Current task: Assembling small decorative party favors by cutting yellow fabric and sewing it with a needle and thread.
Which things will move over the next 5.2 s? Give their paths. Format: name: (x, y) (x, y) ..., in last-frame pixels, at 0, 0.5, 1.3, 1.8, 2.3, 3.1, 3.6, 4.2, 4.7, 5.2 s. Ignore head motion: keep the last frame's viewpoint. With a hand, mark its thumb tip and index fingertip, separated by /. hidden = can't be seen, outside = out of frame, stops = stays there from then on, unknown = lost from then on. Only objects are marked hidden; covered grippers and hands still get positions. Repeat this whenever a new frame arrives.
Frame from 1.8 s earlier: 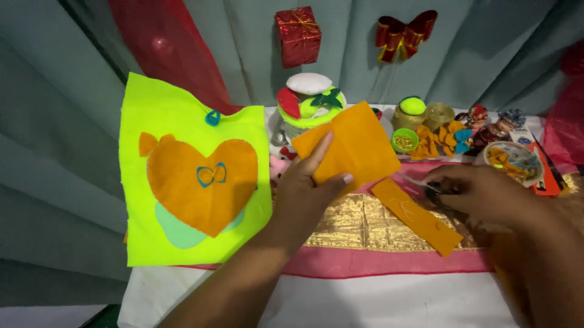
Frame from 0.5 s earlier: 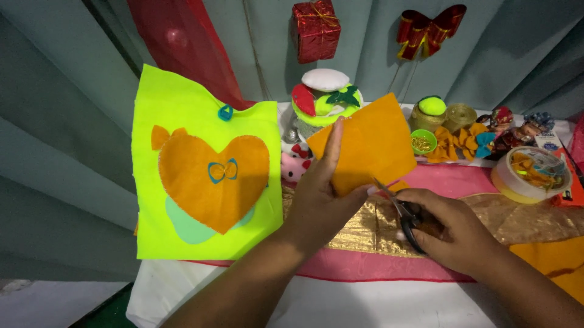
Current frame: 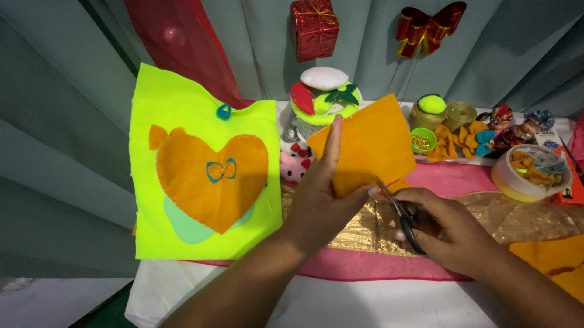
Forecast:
yellow-orange felt square: (365, 147) (368, 150) (362, 150) (356, 149) stops
left hand: (371, 188)/(335, 117) (377, 190)/(337, 123) (374, 187)/(328, 127) (363, 177)/(323, 127) (362, 174)/(317, 124) (364, 175)/(321, 123) (362, 176)/(321, 123) (360, 174)/(323, 121) (365, 179)/(330, 123) (364, 179)/(329, 122)

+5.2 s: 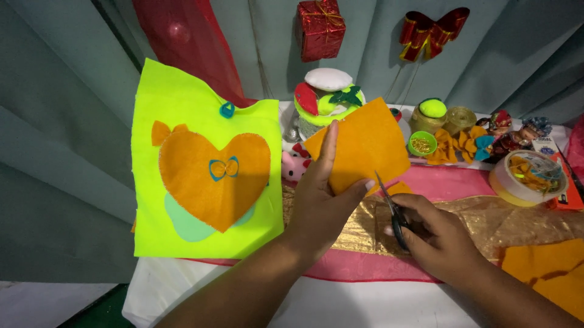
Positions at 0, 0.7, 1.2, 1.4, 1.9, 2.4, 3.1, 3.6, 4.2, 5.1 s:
yellow-orange felt square: (360, 147) (359, 151) (360, 154) (361, 155) (361, 156) (355, 155) (361, 163) (361, 168) (360, 172) (360, 173)
left hand: (369, 179)/(334, 123) (361, 172)/(335, 125) (366, 177)/(337, 127) (367, 177)/(339, 128) (367, 178)/(339, 129) (357, 170)/(335, 128) (356, 173)/(343, 134) (361, 178)/(346, 137) (363, 181)/(350, 140) (365, 183)/(352, 142)
right hand: (402, 230)/(393, 201) (407, 234)/(393, 197) (401, 230)/(394, 199) (401, 230)/(394, 199) (401, 230)/(393, 199) (397, 230)/(392, 200) (399, 232)/(388, 199) (386, 229)/(383, 205) stops

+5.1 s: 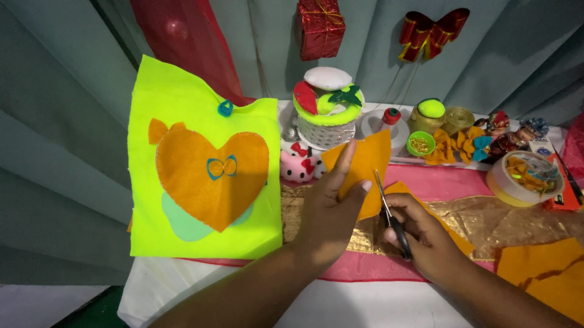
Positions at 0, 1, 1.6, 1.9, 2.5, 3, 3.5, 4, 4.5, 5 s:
left hand: (364, 183)/(351, 141) (371, 189)/(362, 147) (369, 184)/(356, 143) (370, 186)/(357, 144) (367, 185)/(352, 142) (368, 185)/(350, 142) (368, 184)/(351, 142) (369, 185)/(353, 142) (369, 185)/(354, 141) (374, 190)/(362, 147)

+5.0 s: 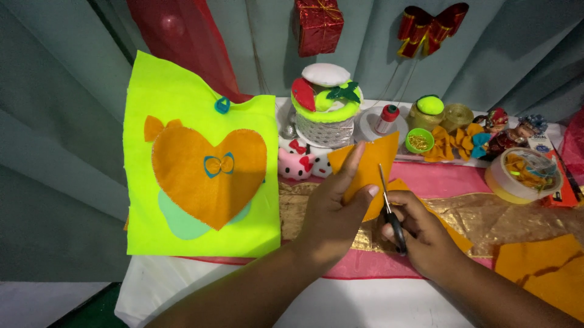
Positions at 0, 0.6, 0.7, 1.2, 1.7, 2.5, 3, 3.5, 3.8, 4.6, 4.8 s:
black-handled scissors: (391, 211) (392, 211) (393, 211) (394, 209) (396, 208) (399, 206) (400, 205) (399, 204) (408, 202) (402, 219) (414, 206)
yellow-orange felt square: (368, 173) (371, 175) (371, 176) (377, 178) (379, 179) (381, 182) (382, 183) (381, 183) (380, 180) (373, 173) (377, 176)
left hand: (372, 188)/(361, 145) (373, 190)/(364, 146) (375, 193)/(367, 149) (378, 196)/(370, 153) (379, 197)/(374, 153) (382, 200)/(380, 155) (382, 202)/(381, 158) (381, 202)/(381, 158) (378, 195)/(370, 152) (363, 179)/(357, 141) (364, 182)/(371, 156)
right hand: (386, 228)/(378, 204) (387, 227)/(381, 204) (388, 226)/(383, 202) (390, 225)/(392, 202) (391, 225)/(393, 201) (394, 222)/(396, 200) (395, 220)/(396, 198) (393, 219)/(395, 199) (404, 214)/(405, 193) (391, 233)/(395, 199) (397, 222)/(414, 186)

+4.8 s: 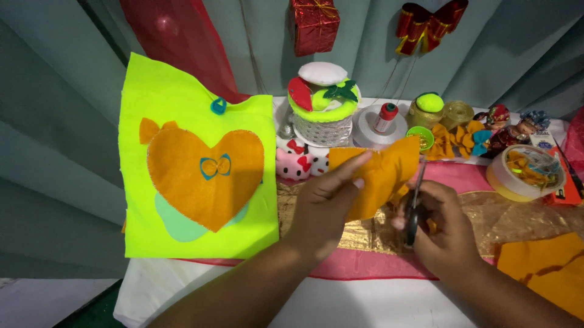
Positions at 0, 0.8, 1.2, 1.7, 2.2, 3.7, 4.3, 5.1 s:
black-handled scissors: (413, 206) (452, 186) (446, 190) (439, 197) (455, 182) hidden hidden hidden
yellow-orange felt square: (375, 176) (389, 195) (391, 202) (384, 197) (381, 188) (395, 176) (401, 202) (399, 198)
left hand: (361, 182)/(369, 155) (382, 208)/(396, 177) (384, 215)/(407, 184) (385, 201)/(385, 165) (376, 193)/(381, 163) (388, 198)/(384, 182) (366, 188)/(375, 195) (378, 197)/(381, 193)
right hand: (397, 222)/(413, 185) (418, 197)/(454, 175) (416, 200)/(445, 178) (406, 209)/(427, 183) (431, 191)/(454, 164) (411, 196)/(398, 178) (430, 187)/(434, 195) (423, 193)/(421, 175)

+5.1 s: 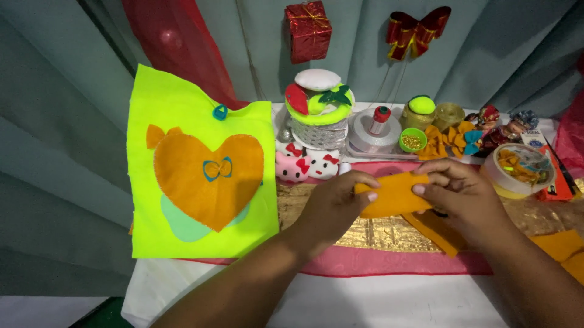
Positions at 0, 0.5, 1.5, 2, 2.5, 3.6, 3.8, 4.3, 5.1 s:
yellow-orange felt square: (393, 195) (394, 223) (387, 201) (388, 186) (345, 207) (357, 203) (354, 205) (345, 210) hidden
yellow-orange felt strip with thread: (431, 226) (431, 226) (431, 226) (431, 226) (431, 226) (431, 226) (431, 226) (396, 183) (384, 198)
left hand: (372, 194)/(376, 191) (379, 229)/(399, 220) (379, 208)/(387, 171) (379, 221)/(372, 151) (332, 195)/(352, 162) (382, 256)/(374, 200) (385, 257)/(376, 192) (348, 175)/(360, 149) (376, 194)/(364, 206)
right hand: (416, 189)/(414, 173) (418, 192)/(405, 168) (396, 203)/(385, 193) (394, 216)/(390, 186) (438, 165)/(433, 167) (431, 172)/(423, 172) (416, 182)/(412, 183) (403, 189)/(403, 183) (400, 207)/(397, 199)

